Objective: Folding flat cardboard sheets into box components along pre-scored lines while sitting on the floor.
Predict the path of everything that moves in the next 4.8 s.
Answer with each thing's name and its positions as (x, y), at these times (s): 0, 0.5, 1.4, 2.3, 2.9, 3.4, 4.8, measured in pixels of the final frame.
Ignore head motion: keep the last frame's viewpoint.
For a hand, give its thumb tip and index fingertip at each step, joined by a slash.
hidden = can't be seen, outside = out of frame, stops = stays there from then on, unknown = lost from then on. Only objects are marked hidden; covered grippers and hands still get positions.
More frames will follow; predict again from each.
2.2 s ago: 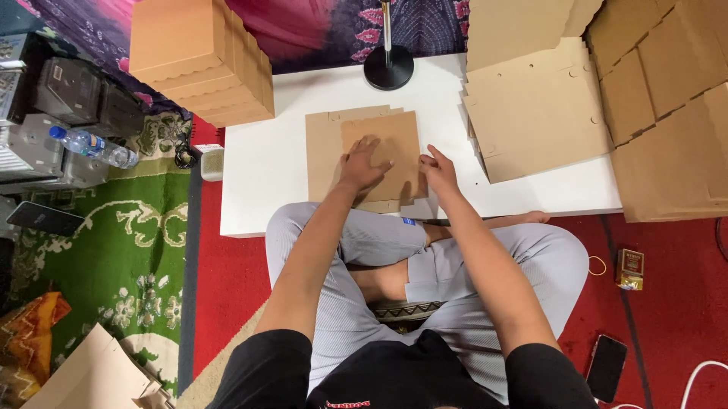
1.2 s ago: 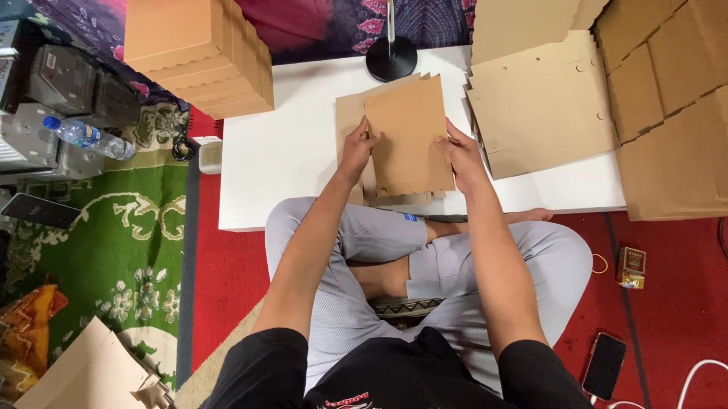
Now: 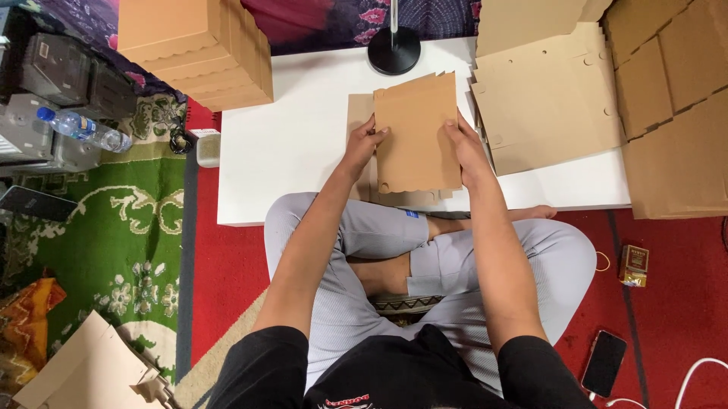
brown die-cut cardboard box sheet: (409, 139) (408, 140) (406, 143) (397, 147) (385, 152) stops
left hand: (389, 128)/(378, 110) (380, 128)/(378, 118) (365, 125)/(355, 118) (368, 146)/(348, 124) (408, 172)/(404, 139) (414, 181)/(407, 146) (410, 181)/(407, 143)
right hand: (445, 120)/(449, 104) (452, 114)/(453, 104) (450, 138)/(465, 118) (425, 150)/(439, 127) (414, 159)/(422, 139) (417, 158)/(420, 151) (418, 159)/(422, 153)

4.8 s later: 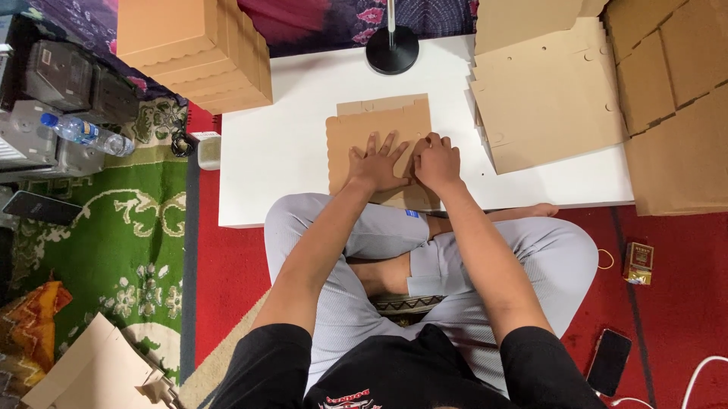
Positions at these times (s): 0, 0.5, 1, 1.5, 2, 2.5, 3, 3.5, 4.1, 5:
brown die-cut cardboard box sheet: (381, 152) (381, 153) (379, 153) (378, 153) (376, 153) (368, 155) stops
left hand: (410, 181)/(407, 143) (413, 179)/(406, 144) (411, 177)/(405, 143) (405, 176)/(404, 142) (409, 176)/(403, 142) (409, 179)/(391, 139) stops
right hand: (418, 159)/(422, 153) (418, 159)/(423, 153) (414, 162)/(419, 159) (414, 165)/(419, 164) (414, 173)/(424, 174) (411, 183)/(414, 176) (420, 180)/(419, 167) (426, 183)/(419, 164) (423, 167)/(418, 156) (423, 172)/(417, 150)

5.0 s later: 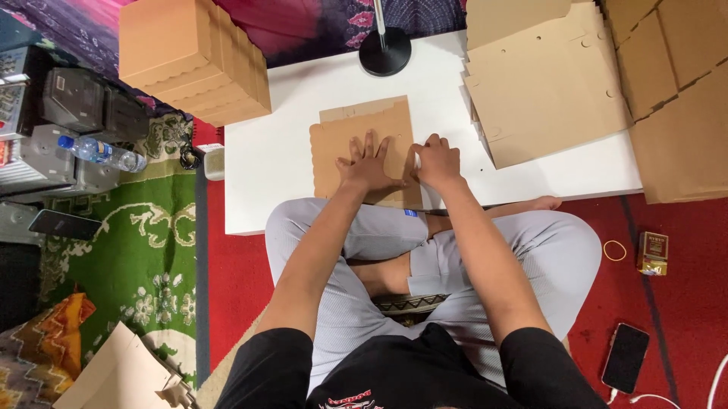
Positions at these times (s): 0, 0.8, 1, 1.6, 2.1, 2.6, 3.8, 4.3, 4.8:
left hand: (411, 187)/(387, 139) (408, 189)/(385, 139) (407, 189)/(384, 141) (412, 185)/(392, 139) (410, 181)/(392, 141) (408, 182)/(391, 140) (410, 183)/(391, 140) (396, 182)/(390, 140) (402, 180)/(390, 142)
right hand: (420, 170)/(413, 149) (412, 177)/(409, 148) (410, 177)/(409, 144) (411, 178)/(410, 147) (401, 157)/(410, 136) (400, 139)/(406, 121) (396, 143)/(399, 123) (398, 153)/(401, 136) (399, 173)/(404, 156)

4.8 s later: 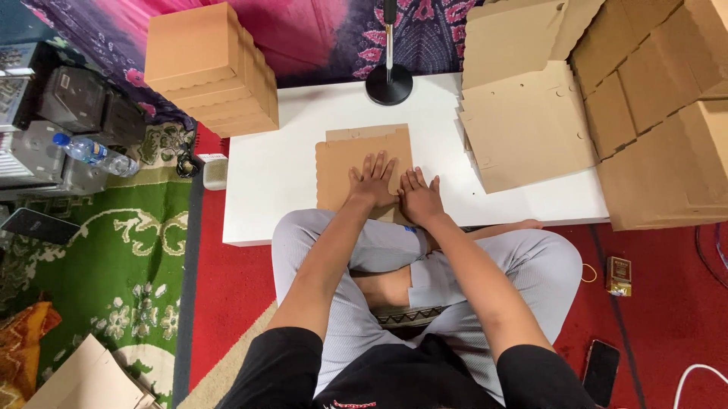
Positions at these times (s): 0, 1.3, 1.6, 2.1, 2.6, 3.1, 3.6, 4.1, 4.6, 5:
left hand: (402, 196)/(392, 161) (346, 200)/(360, 160) (346, 203)/(363, 158) (345, 200)/(367, 158) (345, 202)/(368, 158) (345, 198)/(370, 158) (343, 201)/(369, 157) (341, 203)/(368, 157) (343, 199)/(368, 159) (345, 185)/(369, 158)
right hand: (399, 189)/(403, 174) (400, 188)/(400, 168) (393, 184)/(397, 166) (392, 183)/(396, 166) (392, 184)/(395, 167) (394, 186)/(397, 170) (402, 201)/(401, 180) (407, 211)/(403, 184) (390, 197)/(389, 180) (379, 181)/(380, 160)

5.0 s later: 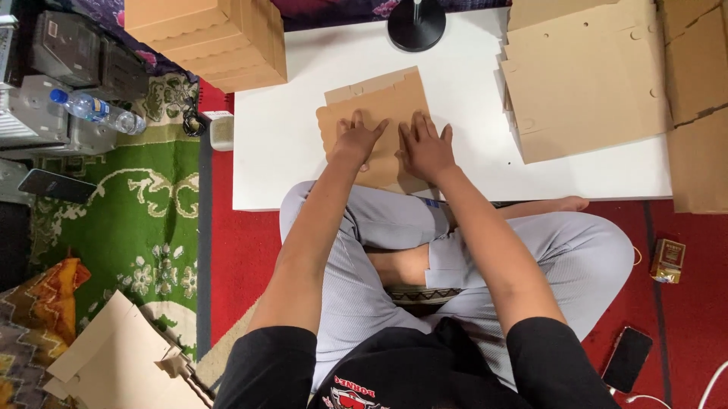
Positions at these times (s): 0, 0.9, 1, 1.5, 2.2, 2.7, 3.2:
brown die-cut cardboard box sheet: (378, 132) (379, 134) (379, 135) (378, 137) (377, 137) (383, 145) (407, 130)
left hand: (360, 154)/(388, 122) (354, 171)/(387, 121) (356, 171)/(387, 120) (355, 174)/(386, 123) (356, 172)/(389, 122) (359, 179)/(390, 129) (390, 169)/(403, 130)
right hand: (399, 150)/(402, 125) (421, 143)/(389, 92) (417, 139)/(390, 92) (415, 149)/(402, 105) (426, 178)/(417, 141) (442, 207)/(425, 177) (456, 150)/(488, 123)

